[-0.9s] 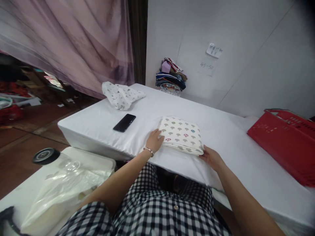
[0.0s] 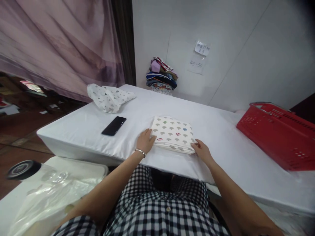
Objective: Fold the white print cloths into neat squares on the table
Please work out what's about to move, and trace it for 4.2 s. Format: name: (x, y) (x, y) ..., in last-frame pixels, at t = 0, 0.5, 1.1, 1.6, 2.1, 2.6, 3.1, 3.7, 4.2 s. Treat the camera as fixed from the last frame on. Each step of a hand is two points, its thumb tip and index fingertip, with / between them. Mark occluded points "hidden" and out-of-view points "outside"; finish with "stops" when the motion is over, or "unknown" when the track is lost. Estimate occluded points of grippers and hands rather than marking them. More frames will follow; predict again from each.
left hand: (156, 137)/(153, 130) (173, 142)/(173, 143) (173, 146)/(173, 144) (173, 141)/(171, 145) (173, 147)/(172, 146) (173, 147)/(173, 146) (172, 148)/(172, 147) (174, 149)/(176, 146) (173, 152)/(176, 149)
right hand: (192, 144)/(193, 142) (191, 148)/(188, 147) (189, 150)/(186, 148) (187, 150)/(186, 148) (190, 151)/(186, 149) (188, 152)/(186, 149) (190, 153)/(186, 151) (183, 151)/(181, 148) (182, 150)/(180, 147)

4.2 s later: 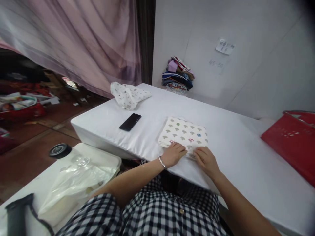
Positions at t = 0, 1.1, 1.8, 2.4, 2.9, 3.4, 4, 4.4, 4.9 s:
white mushroom-print cloth: (184, 135) (184, 137) (185, 139) (186, 143) (182, 144) (182, 144) (182, 143) (179, 141) (195, 141)
left hand: (185, 155)/(188, 153) (171, 140)/(170, 134) (169, 130)/(168, 134) (169, 137)/(167, 135) (163, 134)/(164, 135) (161, 139)/(159, 134) (161, 136)/(162, 137) (162, 139)/(161, 134) (175, 135)/(172, 128)
right hand: (195, 154)/(192, 151) (193, 146)/(194, 139) (205, 143)/(202, 142) (202, 145)/(196, 145) (201, 146)/(197, 144) (198, 150)/(198, 145) (200, 148)/(196, 146) (198, 146)/(191, 145) (219, 148)/(213, 140)

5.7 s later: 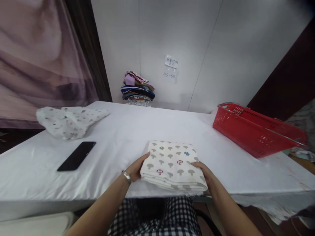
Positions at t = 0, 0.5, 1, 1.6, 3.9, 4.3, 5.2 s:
white mushroom-print cloth: (172, 164) (175, 165) (178, 163) (194, 154) hidden hidden hidden
white small-print cloth: (70, 122) (70, 122) (70, 122) (70, 122) (70, 122) (70, 122) (76, 124)
left hand: (150, 153)/(157, 160) (156, 159)/(159, 160) (160, 157)/(160, 155) (166, 155)/(169, 158) (172, 161)/(171, 163) (171, 164)/(172, 162) (63, 134)/(54, 138)
right hand: (191, 166)/(186, 161) (195, 165)/(190, 158) (198, 164)/(192, 156) (217, 150)/(211, 140) (213, 139)/(208, 137) (181, 161)/(176, 159) unknown

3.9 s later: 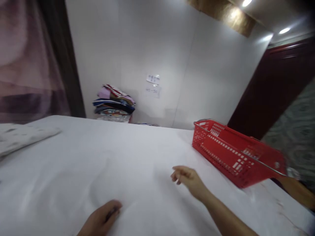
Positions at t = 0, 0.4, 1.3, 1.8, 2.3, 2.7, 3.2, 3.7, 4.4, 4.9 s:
white small-print cloth: (20, 136) (20, 136) (8, 149) (13, 151) (105, 129) (139, 174) (135, 179) (134, 178) (128, 188) (126, 189)
left hand: (121, 211)/(122, 214) (120, 217)/(125, 211) outside outside (69, 143)/(76, 136) (85, 223)/(105, 210) outside/(86, 235) (65, 209)/(61, 191) outside outside
right hand: (178, 173)/(174, 168) (130, 215)/(127, 208) unknown

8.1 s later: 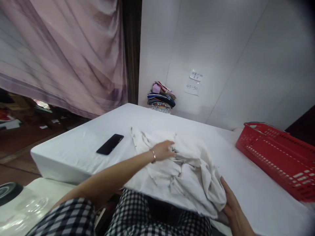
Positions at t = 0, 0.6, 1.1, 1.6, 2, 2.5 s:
white small-print cloth: (183, 168) (182, 168) (209, 155) (197, 166) (192, 165) (192, 176)
left hand: (173, 153)/(173, 143) (162, 161)/(163, 156) (166, 102)/(170, 100) (153, 130)/(152, 129) (184, 177)/(182, 185) (182, 173)/(189, 175)
right hand: (218, 178)/(207, 179) (219, 200)/(212, 193) (280, 180)/(274, 169) (241, 191)/(237, 186) (229, 187)/(220, 181) (219, 215)/(207, 190)

